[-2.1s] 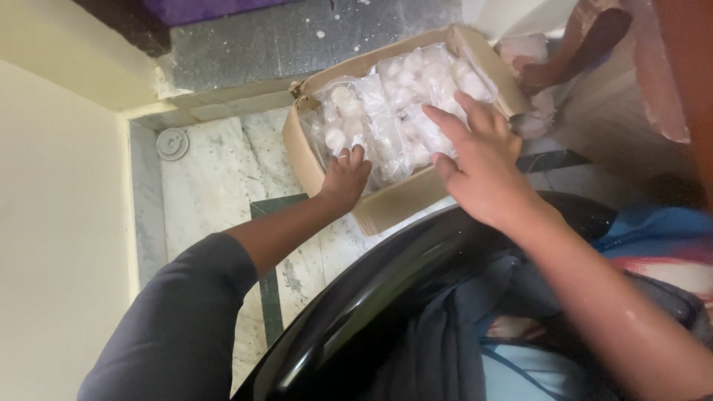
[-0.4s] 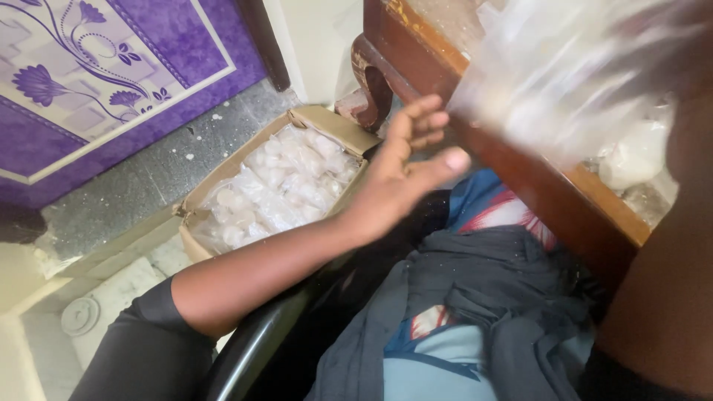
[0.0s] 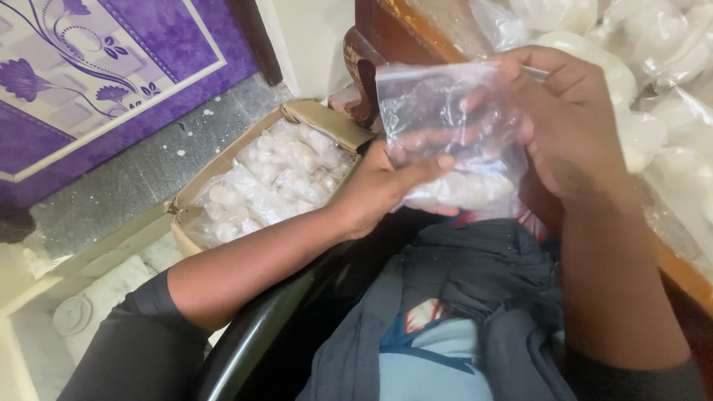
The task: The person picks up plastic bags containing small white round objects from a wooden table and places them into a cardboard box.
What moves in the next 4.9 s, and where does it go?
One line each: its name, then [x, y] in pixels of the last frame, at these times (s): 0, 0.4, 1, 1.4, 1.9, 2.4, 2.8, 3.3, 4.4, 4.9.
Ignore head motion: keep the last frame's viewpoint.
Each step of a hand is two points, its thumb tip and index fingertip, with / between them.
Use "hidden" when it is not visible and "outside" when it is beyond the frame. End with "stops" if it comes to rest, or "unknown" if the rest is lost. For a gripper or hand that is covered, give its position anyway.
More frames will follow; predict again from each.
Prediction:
clear zip bag of white round pieces: [451, 145] [432, 126] [444, 143] [449, 123] [442, 139] [364, 137] [323, 154] [301, 176] hidden hidden
left hand: [445, 163]/[461, 134] [421, 136]/[435, 124] [416, 141]/[427, 130] [424, 152]/[425, 115] [428, 146]/[421, 122] [350, 120]/[356, 114] [305, 154]/[295, 141] [304, 200]/[281, 201] [482, 221]/[491, 145] [513, 159]/[523, 152]
right hand: [502, 74]/[482, 85] [463, 140]/[449, 110] [464, 182]/[441, 126] [473, 128]/[464, 115] [463, 169]/[448, 113] [383, 182]/[376, 133] [341, 171]/[339, 155] [337, 198]/[329, 184] [547, 119]/[568, 72] [595, 131]/[616, 77]

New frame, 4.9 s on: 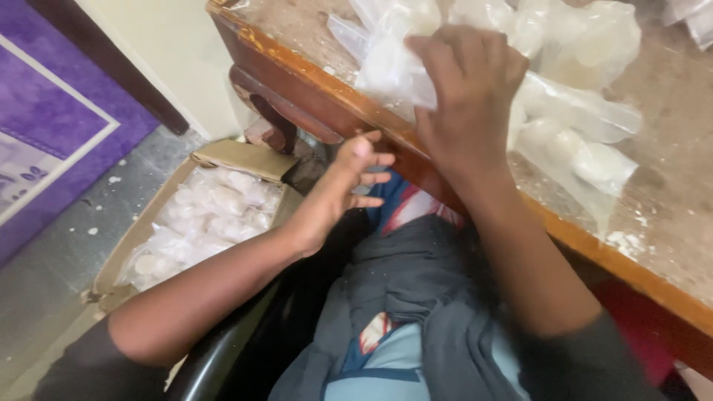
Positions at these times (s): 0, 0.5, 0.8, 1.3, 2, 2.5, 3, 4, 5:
clear zip bag of white round pieces: [401, 61] [351, 124] [350, 131] [346, 148] [257, 162] [214, 201] [234, 210] [241, 213] [241, 213]
left hand: [359, 153]/[382, 138] [330, 142]/[337, 124] [336, 155]/[331, 126] [331, 155]/[322, 129] [200, 146]/[245, 135] [230, 201]/[230, 196] [255, 209]/[232, 221] [270, 227]/[257, 189] [328, 217]/[301, 159]
right hand: [426, 103]/[413, 54] [367, 177]/[357, 75] [382, 133]/[430, 25] [379, 143]/[366, 128] [301, 167]/[293, 150] [253, 206]/[250, 171] [272, 201]/[267, 174] [270, 207]/[246, 178] [468, 94]/[461, 83]

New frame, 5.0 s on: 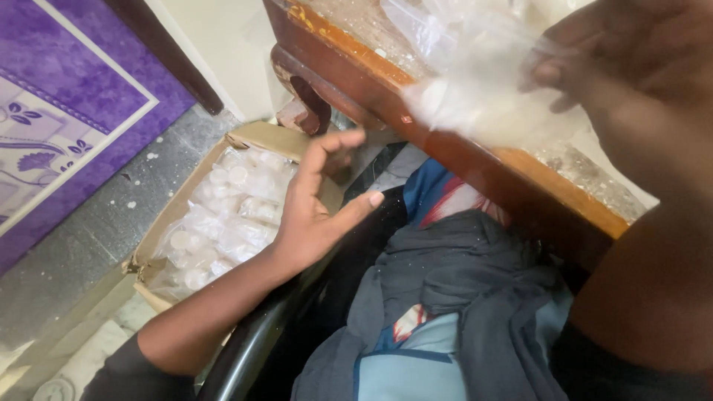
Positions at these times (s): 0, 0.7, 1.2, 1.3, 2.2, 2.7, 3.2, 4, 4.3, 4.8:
clear zip bag of white round pieces: [485, 95] [344, 131] [339, 138] [338, 138] [307, 155] [250, 198] [189, 226] [190, 236] [185, 233] [185, 233]
clear zip bag of white round pieces: hidden hidden hidden hidden hidden hidden hidden hidden [415, 36] [450, 18]
left hand: [375, 198]/[354, 135] [359, 161]/[370, 126] [323, 139]/[346, 121] [322, 138]/[345, 120] [267, 154]/[287, 148] [277, 207]/[284, 196] [203, 221]/[199, 224] [239, 228]/[210, 218] [288, 214]/[267, 175] [359, 218]/[353, 155]
right hand: [544, 77]/[538, 64] [406, 80]/[398, 49] [365, 131]/[352, 111] [369, 132]/[355, 111] [330, 149]/[329, 130] [284, 187]/[280, 194] [283, 208]/[274, 205] [282, 227]/[255, 190] [287, 211]/[256, 173] [446, 51]/[489, 22]

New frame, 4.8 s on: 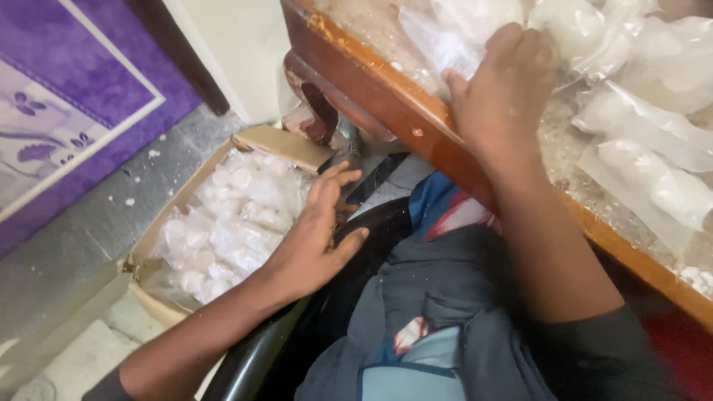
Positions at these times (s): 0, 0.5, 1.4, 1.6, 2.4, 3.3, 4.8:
clear zip bag of white round pieces: [457, 42] [472, 59] [349, 202] [349, 203] [280, 198] [197, 214] [193, 215]
clear zip bag of white round pieces: hidden hidden [429, 44] [429, 44] hidden hidden [459, 31]
left hand: [363, 234]/[359, 171] [351, 216]/[340, 168] [323, 192]/[338, 181] [321, 195]/[333, 186] [259, 195]/[287, 193] [215, 205]/[179, 204] [357, 230]/[350, 178]
right hand: [452, 73]/[494, 48] outside [372, 177]/[361, 165] [383, 170]/[364, 165] [294, 197]/[289, 184] [290, 234]/[285, 225] [509, 1]/outside

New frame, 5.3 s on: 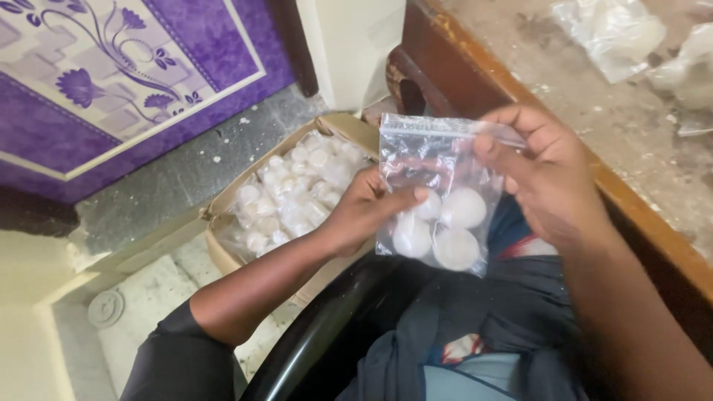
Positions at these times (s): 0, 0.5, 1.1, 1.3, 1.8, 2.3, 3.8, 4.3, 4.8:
clear zip bag of white round pieces: [437, 200] [396, 189] [385, 187] [383, 168] [287, 193] [240, 218] stops
clear zip bag of white round pieces: [613, 36] [613, 36] hidden hidden hidden hidden hidden [588, 53] [401, 137]
left hand: [426, 200]/[441, 170] [381, 172]/[390, 163] [365, 175]/[375, 167] [345, 157]/[371, 161] [289, 198]/[290, 201] [249, 215]/[232, 221] [437, 226]/[432, 151] [448, 225]/[450, 166] [389, 150]/[409, 146]
right hand: [480, 144]/[476, 128] [422, 175]/[409, 160] [399, 208]/[395, 171] [409, 173]/[399, 174] [348, 232]/[352, 205] [350, 231]/[348, 203] [572, 56]/[601, 57] [610, 52]/[618, 48] [415, 194]/[402, 154]

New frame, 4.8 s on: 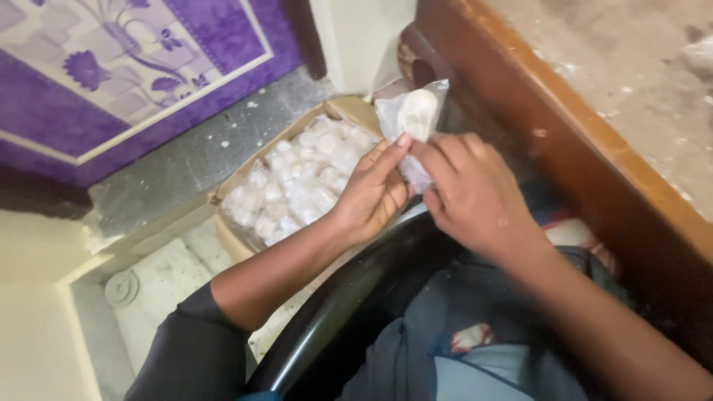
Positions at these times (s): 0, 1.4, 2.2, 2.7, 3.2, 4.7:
clear zip bag of white round pieces: [412, 125] [309, 148] [283, 166] stops
clear zip bag of white round pieces: hidden hidden hidden outside [515, 134] [315, 129]
left hand: [398, 137]/[419, 132] [337, 154]/[312, 133] [464, 272]/[471, 194] [451, 248]/[451, 179] [470, 226]/[464, 169] [334, 113]/[306, 101]
right hand: [426, 185]/[413, 142] [392, 198]/[382, 184] [577, 93]/[619, 18] [663, 96]/outside [530, 161]/[540, 95] [417, 199]/[410, 193]

